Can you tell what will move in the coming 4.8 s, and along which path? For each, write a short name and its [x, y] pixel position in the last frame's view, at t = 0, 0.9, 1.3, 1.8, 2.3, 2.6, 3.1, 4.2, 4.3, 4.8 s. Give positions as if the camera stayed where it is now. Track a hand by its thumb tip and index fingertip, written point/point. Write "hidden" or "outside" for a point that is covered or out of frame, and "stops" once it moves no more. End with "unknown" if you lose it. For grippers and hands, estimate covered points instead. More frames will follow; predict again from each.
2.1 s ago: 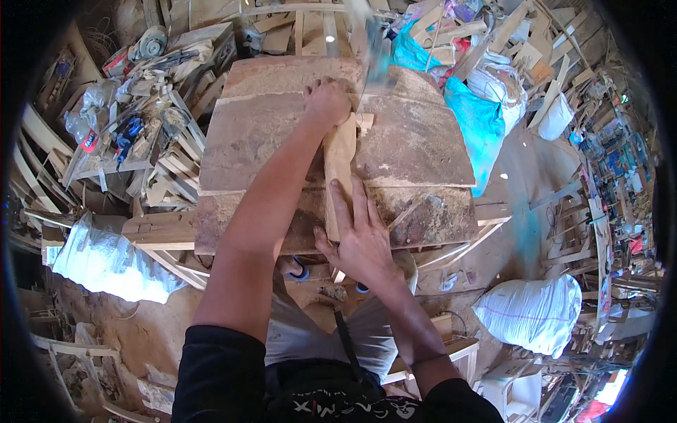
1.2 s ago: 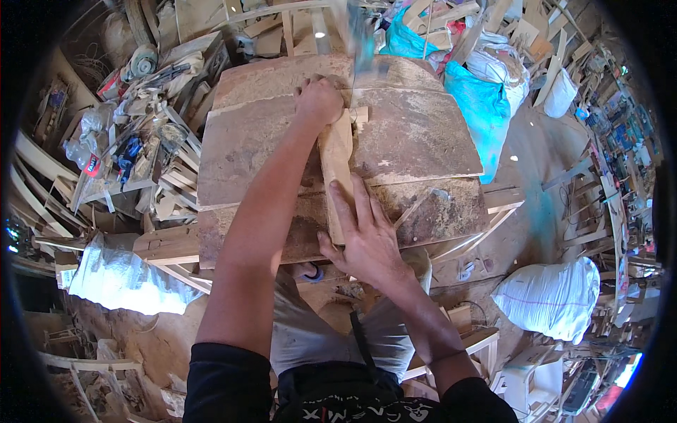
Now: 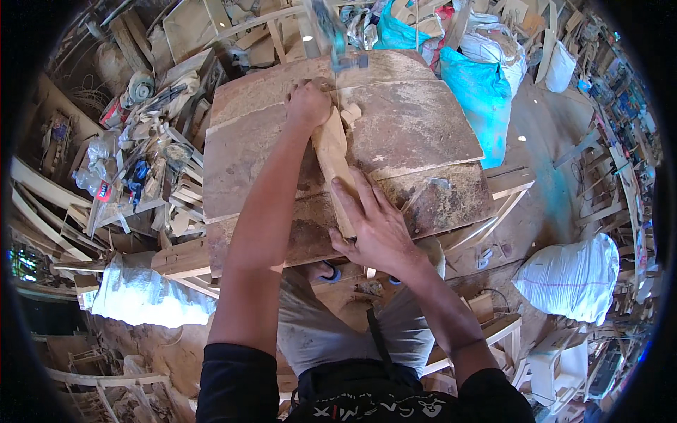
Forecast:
curved wooden workpiece: [334, 164] [349, 161] [351, 160] [352, 156] [353, 154] [351, 152] [349, 150] [349, 146] stops
right hand: [337, 230]/[341, 178] [367, 229]/[366, 175] [364, 227]/[363, 172] [364, 221]/[361, 169] [362, 218]/[361, 165] [362, 214]/[358, 164] [363, 214]/[360, 160] [364, 207]/[358, 155] stops

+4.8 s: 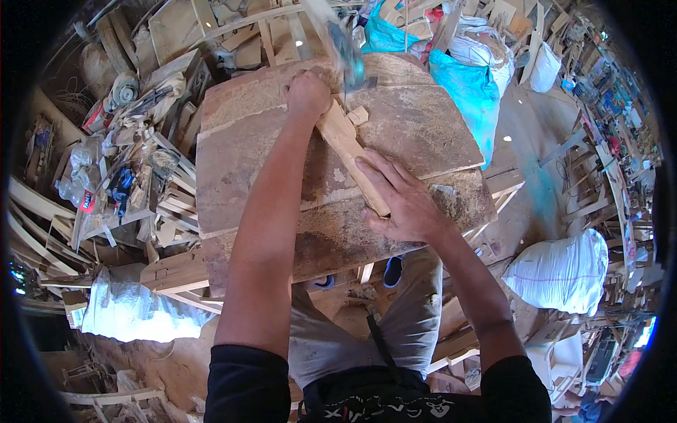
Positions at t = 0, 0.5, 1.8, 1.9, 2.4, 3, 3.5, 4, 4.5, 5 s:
curved wooden workpiece: [348, 150] [348, 146] [344, 142] [341, 140] [343, 138] [340, 135] [341, 133] [336, 131] stops
left hand: [319, 88]/[321, 73] [317, 85]/[315, 77] [315, 78]/[316, 70] [312, 78]/[310, 70] [316, 77]/[313, 73] stops
right hand: [369, 212]/[365, 159] [369, 208]/[362, 157] [362, 201]/[357, 149] [360, 199]/[355, 148] [360, 197]/[356, 146] [351, 194]/[353, 145] [349, 191]/[356, 144] [345, 191]/[353, 144] [344, 192]/[364, 143] [351, 205]/[373, 155]

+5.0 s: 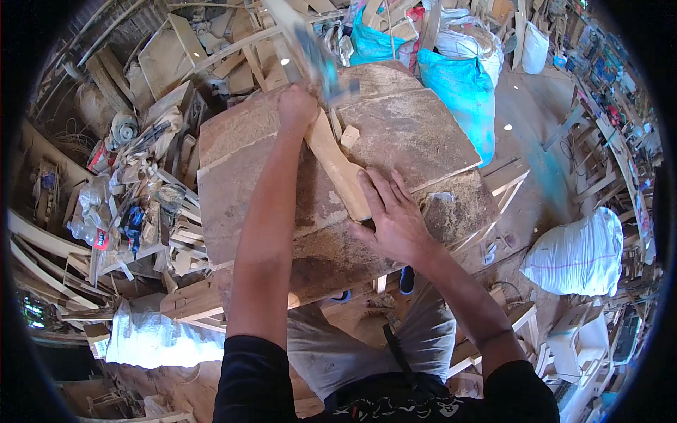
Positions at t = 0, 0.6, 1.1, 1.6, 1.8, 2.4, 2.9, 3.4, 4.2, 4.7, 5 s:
curved wooden workpiece: [329, 155] [332, 151] [332, 152] [331, 153] [331, 148] [331, 142] [331, 140] [330, 138] [325, 135] stops
left hand: [309, 96]/[301, 93] [309, 96]/[306, 91] [314, 105]/[311, 97] [324, 103]/[321, 98] [326, 98]/[324, 93] [340, 95]/[328, 81] [339, 93]/[331, 81] [342, 94]/[333, 82] [338, 94]/[328, 84] [340, 91]/[334, 78] [341, 92]/[331, 82]
right hand: [351, 224]/[367, 172] [355, 218]/[370, 168] [347, 216]/[364, 166] [373, 201]/[362, 182] [375, 194]/[361, 178] [367, 185]/[361, 174] [365, 182]/[361, 173] [365, 179]/[362, 171] [358, 177]/[357, 169] stops

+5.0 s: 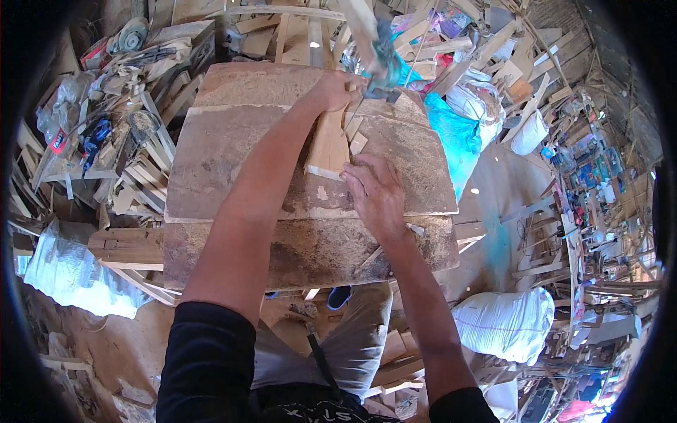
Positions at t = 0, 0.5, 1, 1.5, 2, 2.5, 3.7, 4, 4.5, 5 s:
curved wooden workpiece: [330, 127] [332, 125] [328, 121] [331, 120] [325, 116] [315, 111] [329, 117] [323, 114] [331, 116] [336, 113]
left hand: [357, 98]/[350, 84] [358, 96]/[356, 84] [356, 94]/[352, 83] [359, 94]/[356, 82] [350, 88]/[344, 81] [333, 83]/[331, 72] [343, 110]/[341, 89] [335, 105]/[333, 87] [344, 104]/[341, 89] [347, 101]/[345, 88]
right hand: [347, 180]/[351, 169] [348, 177]/[352, 169] [345, 173]/[349, 165] [349, 172]/[351, 163] [344, 167]/[346, 158] [334, 162]/[335, 154] [371, 162]/[374, 154] [365, 155]/[371, 142] [369, 136]/[372, 122] [397, 130]/[403, 120]

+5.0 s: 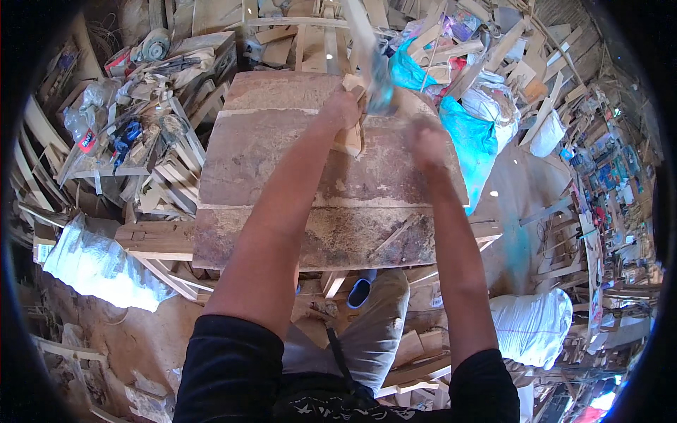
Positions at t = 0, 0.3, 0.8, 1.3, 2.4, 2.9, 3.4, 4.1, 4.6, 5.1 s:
curved wooden workpiece: [350, 117] [339, 118] [323, 115] [322, 114] [343, 110] [351, 128] [341, 117] [349, 114] [341, 115] [324, 116]
left hand: [359, 106]/[357, 94] [347, 107]/[347, 95] [338, 100]/[340, 88] [341, 98]/[335, 88] [352, 101]/[343, 95] [373, 99]/[364, 87] [360, 99]/[349, 90] [366, 101]/[358, 90] [358, 98]/[353, 86] [344, 96]/[342, 82]
right hand: [406, 130]/[412, 121] [428, 141]/[446, 137] [429, 138]/[446, 144] [428, 136]/[446, 143] [433, 139]/[449, 143] [446, 148]/[464, 151] [435, 139]/[452, 143] [438, 147]/[455, 150] [433, 145]/[450, 148] [428, 140]/[443, 144]

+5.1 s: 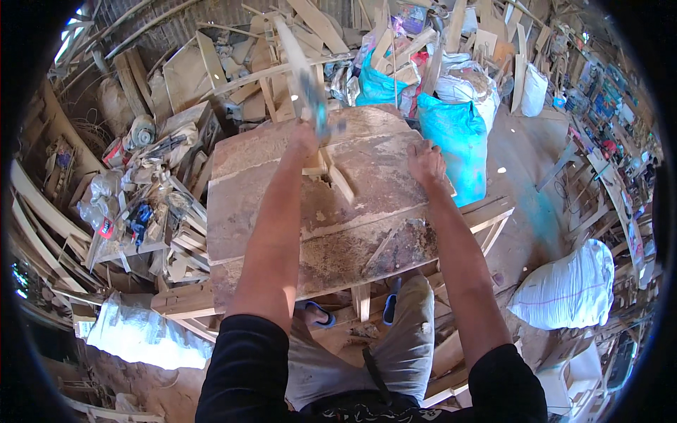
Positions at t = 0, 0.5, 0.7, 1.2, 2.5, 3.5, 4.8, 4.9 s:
curved wooden workpiece: [313, 154] [263, 168] [265, 200] [245, 232] [340, 240] [344, 228] [353, 222] [352, 222]
left hand: [325, 131]/[319, 119] [268, 156]/[269, 137] [269, 185]/[271, 168] [235, 240]/[239, 217] [319, 170]/[308, 150] [320, 156]/[310, 147] stops
right hand: [410, 146]/[428, 144] [367, 174]/[376, 161] [354, 204]/[358, 192] [483, 215]/[485, 203] [330, 304]/[342, 238] [334, 291]/[346, 222] [353, 287]/[355, 216] [353, 287]/[355, 216]

